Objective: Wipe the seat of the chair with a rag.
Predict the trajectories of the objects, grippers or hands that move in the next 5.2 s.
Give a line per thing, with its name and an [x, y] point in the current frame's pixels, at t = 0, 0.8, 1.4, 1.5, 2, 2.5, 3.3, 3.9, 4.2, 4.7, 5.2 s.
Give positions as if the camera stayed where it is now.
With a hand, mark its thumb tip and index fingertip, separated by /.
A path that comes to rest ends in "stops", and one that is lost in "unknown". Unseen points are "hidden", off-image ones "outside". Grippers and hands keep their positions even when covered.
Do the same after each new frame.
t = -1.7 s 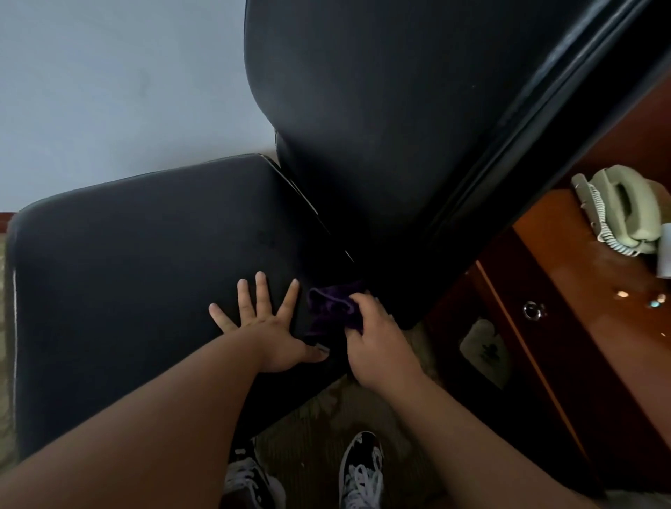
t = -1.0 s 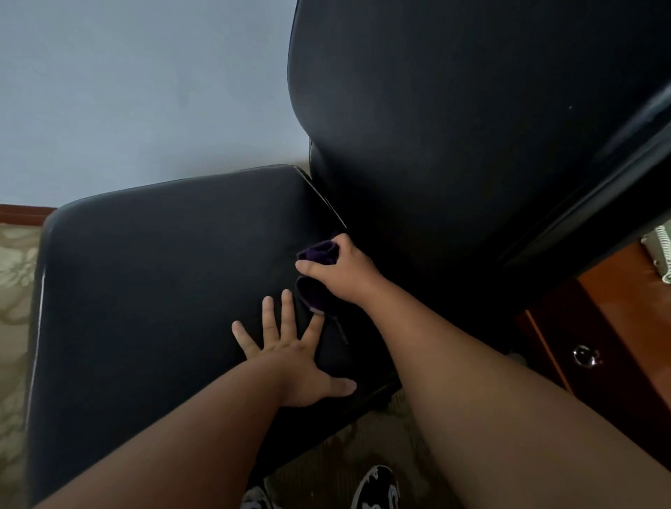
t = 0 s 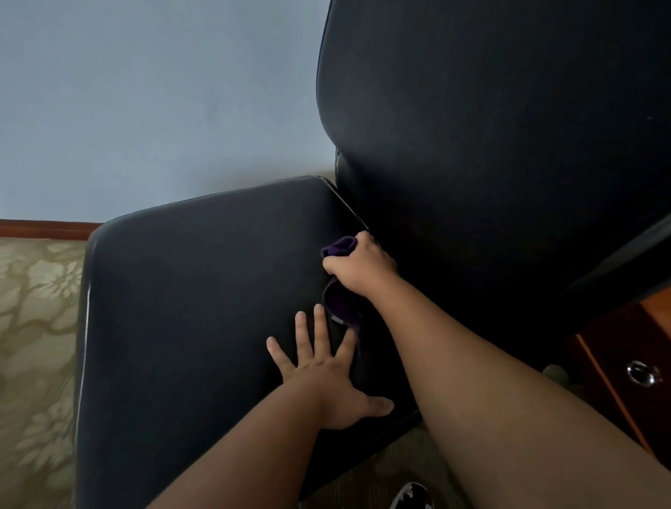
purple rag: [338, 252] [385, 356] [354, 273] [354, 273] [410, 369] [423, 356] [438, 364] [404, 373] [426, 374] [450, 373] [395, 379]
black leather swivel chair: [309, 241] [332, 245] [332, 243] [332, 243] [338, 249] stops
left hand: [394, 408]/[353, 322] [394, 410]/[355, 318] [398, 405]/[353, 319] [397, 404]/[351, 320] [392, 400]/[358, 315] [394, 401]/[358, 316] [398, 404]/[358, 315] [384, 397]/[359, 315] [384, 397]/[359, 314] [398, 404]/[357, 316] [382, 396]/[357, 314]
right hand: [324, 261]/[350, 245] [392, 363]/[410, 345] [354, 284]/[360, 266] [357, 284]/[361, 267] [413, 391]/[423, 357] [424, 367]/[430, 354] [435, 376]/[442, 359] [400, 402]/[402, 378] [415, 384]/[425, 375] [443, 379]/[452, 363] [396, 391]/[395, 364]

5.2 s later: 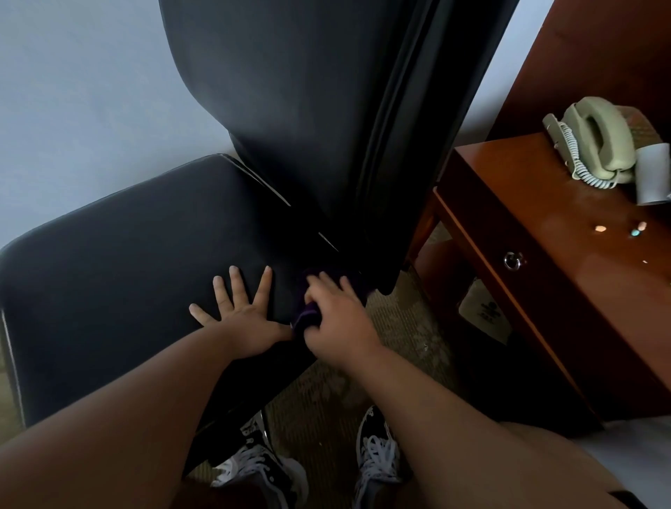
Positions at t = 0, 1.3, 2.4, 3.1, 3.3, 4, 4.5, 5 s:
purple rag: [307, 313] [349, 293] [293, 336] [291, 324] [269, 335] [323, 294] [282, 374] [313, 308]
black leather swivel chair: [239, 215] [238, 242] [236, 239] [232, 229] [231, 228] [229, 231] [225, 236] [217, 236]
left hand: [302, 330]/[271, 269] [209, 366]/[189, 317] [229, 359]/[203, 318] [251, 346]/[219, 311] [249, 347]/[217, 311] [253, 344]/[219, 310] [252, 342]/[217, 311] [266, 328]/[225, 304]
right hand: [308, 321]/[306, 301] [365, 295]/[345, 285] [297, 347]/[282, 330] [288, 340]/[270, 314] [275, 341]/[261, 323] [330, 314]/[316, 307] [297, 390]/[273, 389] [323, 327]/[309, 319]

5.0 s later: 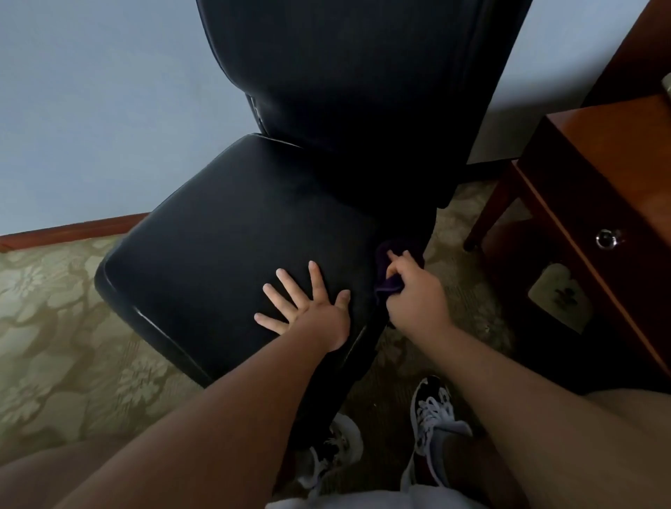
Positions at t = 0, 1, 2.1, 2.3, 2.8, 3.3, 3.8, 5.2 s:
purple rag: [388, 271] [379, 300] [376, 245] [373, 273] [352, 368] [397, 261] [395, 293] [417, 291]
black leather swivel chair: [304, 199] [297, 209] [291, 201] [286, 202] [290, 204] [297, 206] [297, 209] [273, 206]
left hand: [343, 286]/[308, 262] [321, 325]/[315, 288] [337, 319]/[326, 283] [344, 318]/[331, 282] [328, 322]/[318, 288] [322, 329]/[315, 292] [337, 319]/[323, 285] [378, 319]/[374, 269]
right hand: [397, 289]/[385, 280] [386, 316]/[375, 297] [378, 244]/[375, 216] [379, 284]/[365, 276] [357, 377]/[350, 373] [405, 276]/[394, 261] [408, 316]/[396, 301] [398, 315]/[391, 296]

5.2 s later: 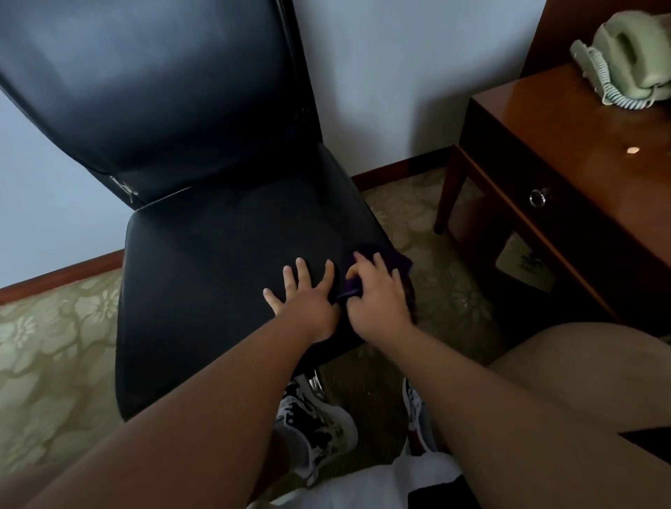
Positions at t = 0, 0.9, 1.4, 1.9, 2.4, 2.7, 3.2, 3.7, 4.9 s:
purple rag: [367, 271] [367, 241] [399, 254] [378, 271] [384, 234] [348, 245] [402, 228] [345, 291] [312, 298]
black leather swivel chair: [225, 215] [227, 212] [227, 214] [230, 211] [228, 209] [230, 210] [227, 214] [212, 219] [214, 224]
left hand: [340, 304]/[330, 259] [354, 287]/[336, 251] [357, 281]/[339, 246] [338, 284]/[327, 248] [332, 285]/[325, 249] [332, 285]/[324, 253] [338, 272]/[329, 241] [308, 282]/[286, 251] [287, 299]/[261, 272]
right hand: [355, 295]/[344, 279] [348, 256]/[344, 242] [403, 250]/[420, 242] [355, 278]/[371, 269] [367, 242]/[379, 214] [326, 269]/[318, 239] [392, 235]/[398, 212] [331, 322]/[317, 291] [302, 343]/[283, 308]

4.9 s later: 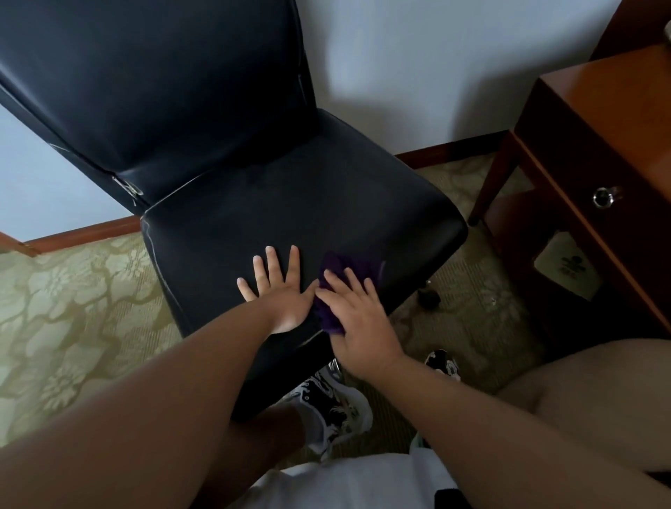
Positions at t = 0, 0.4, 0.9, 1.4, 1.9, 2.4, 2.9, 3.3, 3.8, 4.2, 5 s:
purple rag: [346, 281] [393, 250] [401, 249] [393, 271] [365, 304] [389, 252] [385, 270] [389, 226] [404, 265] [397, 252] [402, 257]
black leather swivel chair: [252, 194] [256, 192] [242, 195] [223, 201] [220, 204] [216, 213] [212, 212] [211, 215] [217, 210] [219, 206] [229, 202]
left hand: [319, 279]/[294, 249] [319, 280]/[295, 249] [348, 259]/[310, 238] [319, 279]/[294, 244] [318, 290]/[294, 257] [339, 276]/[308, 249] [350, 265]/[315, 242] [360, 258]/[321, 237] [367, 250]/[326, 233] [363, 255]/[324, 236] [364, 255]/[324, 236]
right hand: [332, 326]/[315, 288] [388, 261]/[381, 231] [392, 273]/[385, 239] [382, 293]/[378, 259] [351, 329]/[346, 295] [376, 267]/[375, 241] [366, 287]/[359, 264] [376, 242]/[371, 214] [387, 287]/[385, 256] [383, 263]/[383, 239] [382, 269]/[394, 244]

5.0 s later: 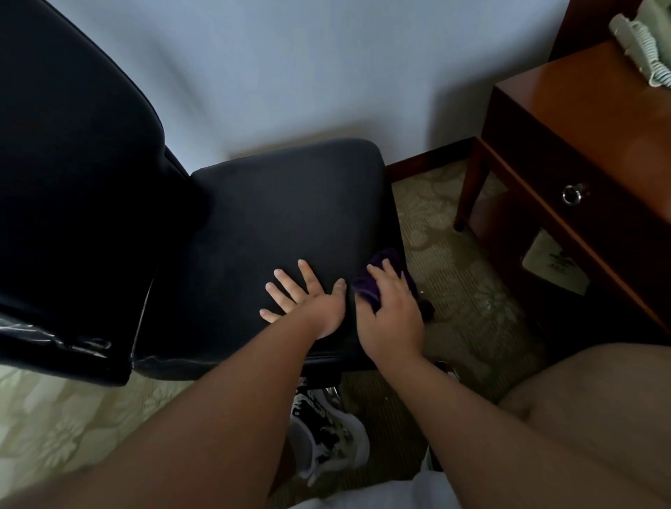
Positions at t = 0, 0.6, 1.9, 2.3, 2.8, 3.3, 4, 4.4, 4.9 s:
purple rag: [377, 277] [383, 271] [328, 296] [422, 274] [322, 295] [356, 279] [284, 322] [277, 321] [324, 283]
black leather swivel chair: [199, 241] [194, 250] [191, 248] [187, 251] [190, 251] [180, 260] [171, 270] [168, 275] [178, 271]
left hand: [341, 278]/[300, 262] [351, 261]/[306, 251] [279, 306]/[273, 276] [283, 303]/[278, 274] [280, 305]/[281, 272] [256, 315]/[259, 291] [246, 365]/[235, 308] [250, 366]/[232, 308] [278, 359]/[249, 303]
right hand: [358, 292]/[368, 264] [364, 282]/[368, 258] [301, 334]/[302, 293] [412, 272]/[431, 265] [297, 328]/[296, 288] [341, 301]/[344, 264] [268, 364]/[250, 322] [286, 354]/[257, 319] [319, 305]/[307, 275]

